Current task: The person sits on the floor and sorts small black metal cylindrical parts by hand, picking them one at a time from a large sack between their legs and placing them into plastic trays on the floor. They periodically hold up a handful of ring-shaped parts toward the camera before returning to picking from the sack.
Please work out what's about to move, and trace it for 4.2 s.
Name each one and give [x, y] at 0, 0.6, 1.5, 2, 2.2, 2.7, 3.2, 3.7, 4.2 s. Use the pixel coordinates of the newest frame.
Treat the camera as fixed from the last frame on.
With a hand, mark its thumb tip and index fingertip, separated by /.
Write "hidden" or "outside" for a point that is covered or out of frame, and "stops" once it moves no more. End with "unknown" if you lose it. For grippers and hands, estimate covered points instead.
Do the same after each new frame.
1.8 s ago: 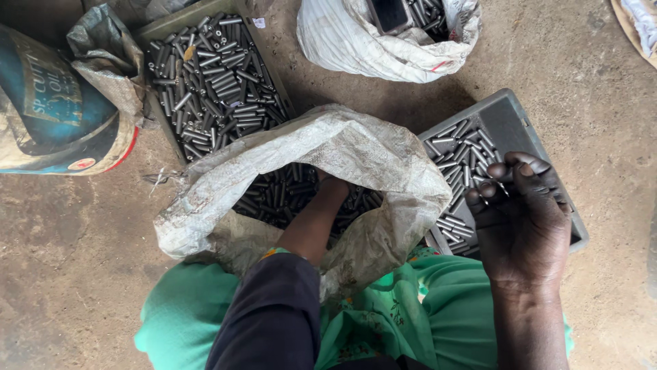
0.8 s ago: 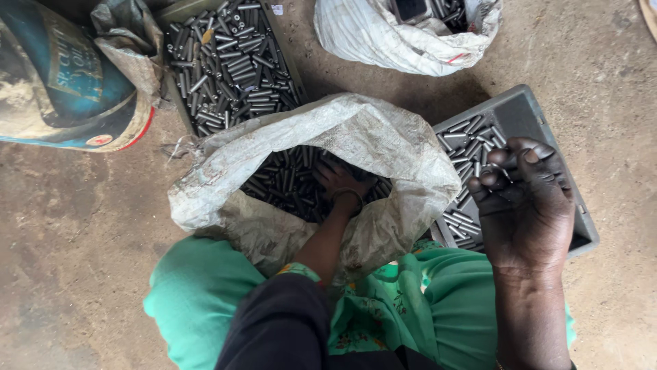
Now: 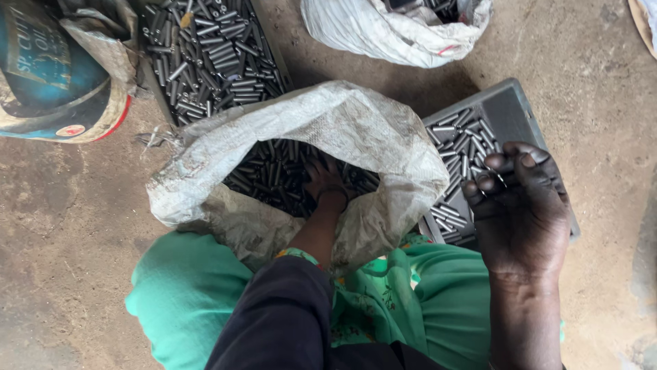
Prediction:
handful of small hollow metal cylinders: hidden hidden hidden hidden hidden hidden [316, 166] [297, 223] [306, 234]
left hand: [356, 194]/[327, 154] [351, 186]/[335, 149] [334, 176]/[335, 159] [329, 178]/[332, 165] [326, 176]/[331, 166] [332, 184]/[334, 165] [329, 172]/[316, 160] [293, 178]/[298, 182] [305, 179]/[318, 181]
right hand: [528, 162]/[514, 150] [517, 165]/[505, 155] [515, 165]/[503, 155] [515, 170]/[504, 162] [508, 170]/[499, 164] [487, 161]/[480, 155] [426, 169]/[422, 162] [294, 289]/[327, 185] [278, 263]/[283, 211]

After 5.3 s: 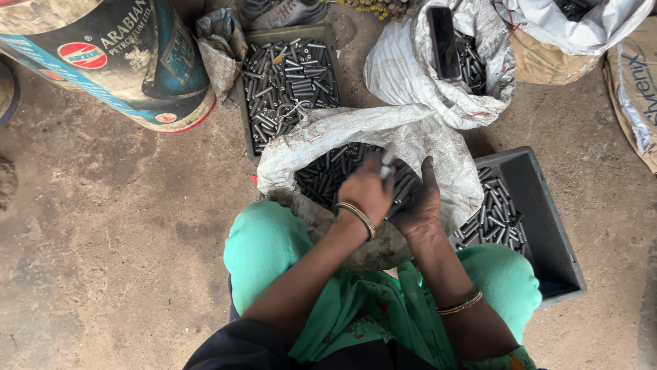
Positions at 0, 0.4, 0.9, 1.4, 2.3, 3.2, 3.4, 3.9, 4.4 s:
handful of small hollow metal cylinders: [398, 184] [400, 186] [404, 180] [420, 180] [403, 186] [379, 202] [375, 204] [383, 231] [393, 239]
left hand: [391, 174]/[379, 166] [408, 176]/[395, 162] [408, 179]/[399, 173] [419, 203]/[404, 161] [402, 197]/[407, 173] [338, 171]/[368, 173] [334, 173]/[365, 169] [392, 201]/[389, 206] [336, 190]/[379, 190]
right hand: [429, 161]/[401, 168] [409, 162]/[398, 162] [419, 156]/[389, 156] [429, 160]/[420, 151] [422, 162]/[395, 165] [360, 211]/[402, 188] [351, 209]/[402, 187] [382, 219]/[375, 208] [372, 265]/[414, 226]

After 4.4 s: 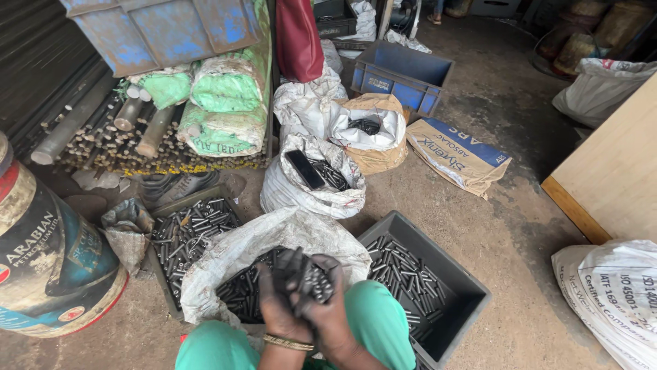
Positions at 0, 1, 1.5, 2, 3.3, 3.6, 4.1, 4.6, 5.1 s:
handful of small hollow metal cylinders: [311, 281] [341, 296] [338, 302] [332, 288] [344, 288] [354, 291] [369, 294] [365, 295] [397, 285]
left hand: [257, 268]/[291, 255] [262, 281]/[289, 264] [276, 270]/[296, 258] [262, 244]/[263, 241] [245, 257]/[249, 255] [235, 266]/[240, 264] [231, 269]/[236, 267] [230, 265]/[235, 263] [223, 267]/[232, 264]
right hand: [296, 297]/[316, 258] [334, 291]/[353, 266] [336, 291]/[347, 267] [327, 276]/[331, 265] [343, 275]/[344, 271] [354, 277]/[357, 272] [374, 278]/[374, 274] [366, 277]/[369, 270] [388, 277]/[406, 264]

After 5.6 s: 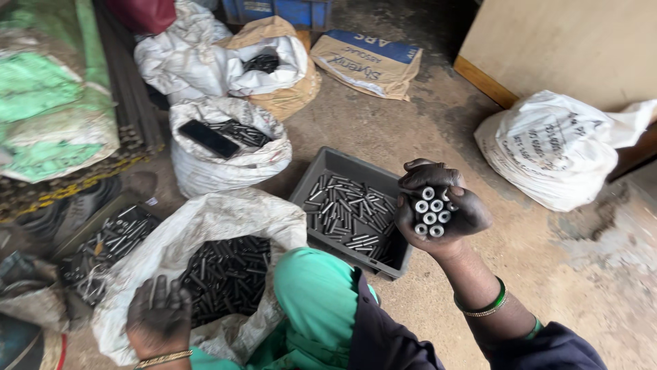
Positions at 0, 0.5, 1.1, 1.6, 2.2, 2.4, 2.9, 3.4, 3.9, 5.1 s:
handful of small hollow metal cylinders: [432, 212] [477, 213] [491, 226] [500, 235] [522, 226] [463, 215] [426, 212] [376, 197] hidden hidden
left hand: [138, 288]/[150, 282] [130, 295]/[140, 296] [125, 299]/[135, 303] [123, 304]/[135, 302] [117, 312]/[136, 305] [118, 311]/[137, 302] [144, 299]/[151, 297] [175, 280]/[178, 278] [250, 233]/[239, 234] [297, 249]/[280, 231]
right hand: [401, 194]/[455, 190] [445, 192]/[512, 192] [455, 203]/[534, 210] [544, 221]/[479, 200] [505, 213]/[516, 184] [479, 190]/[488, 183] [432, 191]/[437, 192] [395, 154]/[386, 156] [254, 168]/[250, 166] [297, 155]/[292, 156]

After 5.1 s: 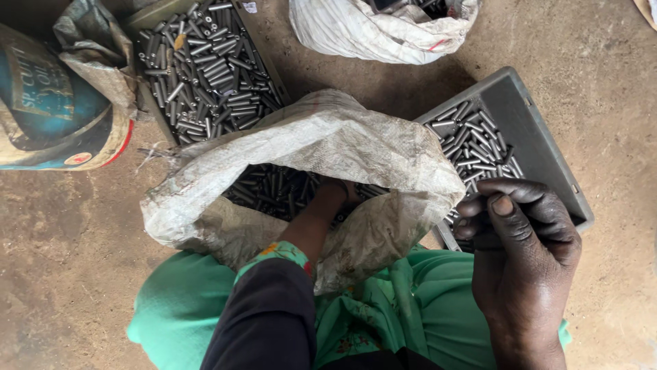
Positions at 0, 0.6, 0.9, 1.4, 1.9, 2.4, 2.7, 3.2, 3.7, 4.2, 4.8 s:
left hand: [372, 196]/[365, 160] [363, 167]/[356, 153] [355, 208]/[357, 186] [345, 203]/[325, 172] [337, 183]/[305, 156] [335, 191]/[318, 159] [334, 189]/[327, 165] [320, 218]/[308, 173] [322, 194]/[311, 172] [319, 194]/[311, 168] [322, 185]/[305, 170]
right hand: [502, 203]/[492, 194] [482, 200]/[475, 190] [490, 195]/[481, 188] [486, 204]/[478, 194] [478, 196]/[465, 190] [473, 195]/[459, 182] [470, 202]/[456, 187] [445, 212]/[434, 189] [438, 210]/[426, 190] [431, 214]/[419, 194] [422, 201]/[412, 187]

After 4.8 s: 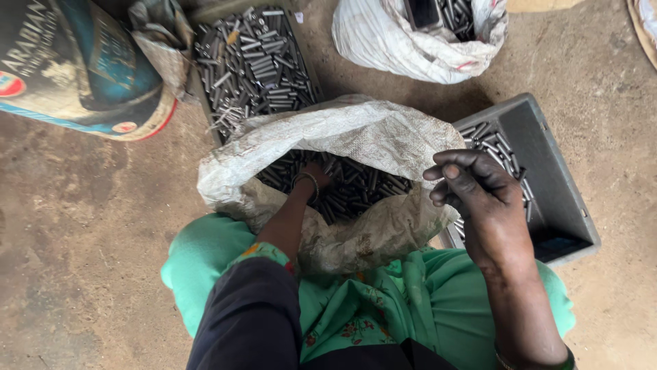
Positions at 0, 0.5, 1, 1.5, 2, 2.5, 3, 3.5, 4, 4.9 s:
handful of small hollow metal cylinders: hidden [338, 190] [373, 184] [370, 180] [372, 182] [354, 217] [364, 201] [357, 220] [360, 226] outside
left hand: [343, 179]/[328, 165] [352, 197]/[351, 182] [373, 208]/[351, 146] [374, 212]/[357, 160] [367, 163]/[364, 153] [362, 169]/[357, 137] [291, 157]/[335, 152] [269, 173]/[318, 154] [275, 177]/[323, 154] [250, 140]/[262, 140]
right hand: [452, 172]/[442, 162] [364, 202]/[372, 176] [398, 160]/[365, 168] [395, 144]/[385, 146] [394, 148]/[361, 158] [358, 175]/[336, 178] [339, 209]/[365, 167] [315, 223]/[370, 184] [328, 222]/[383, 200] outside

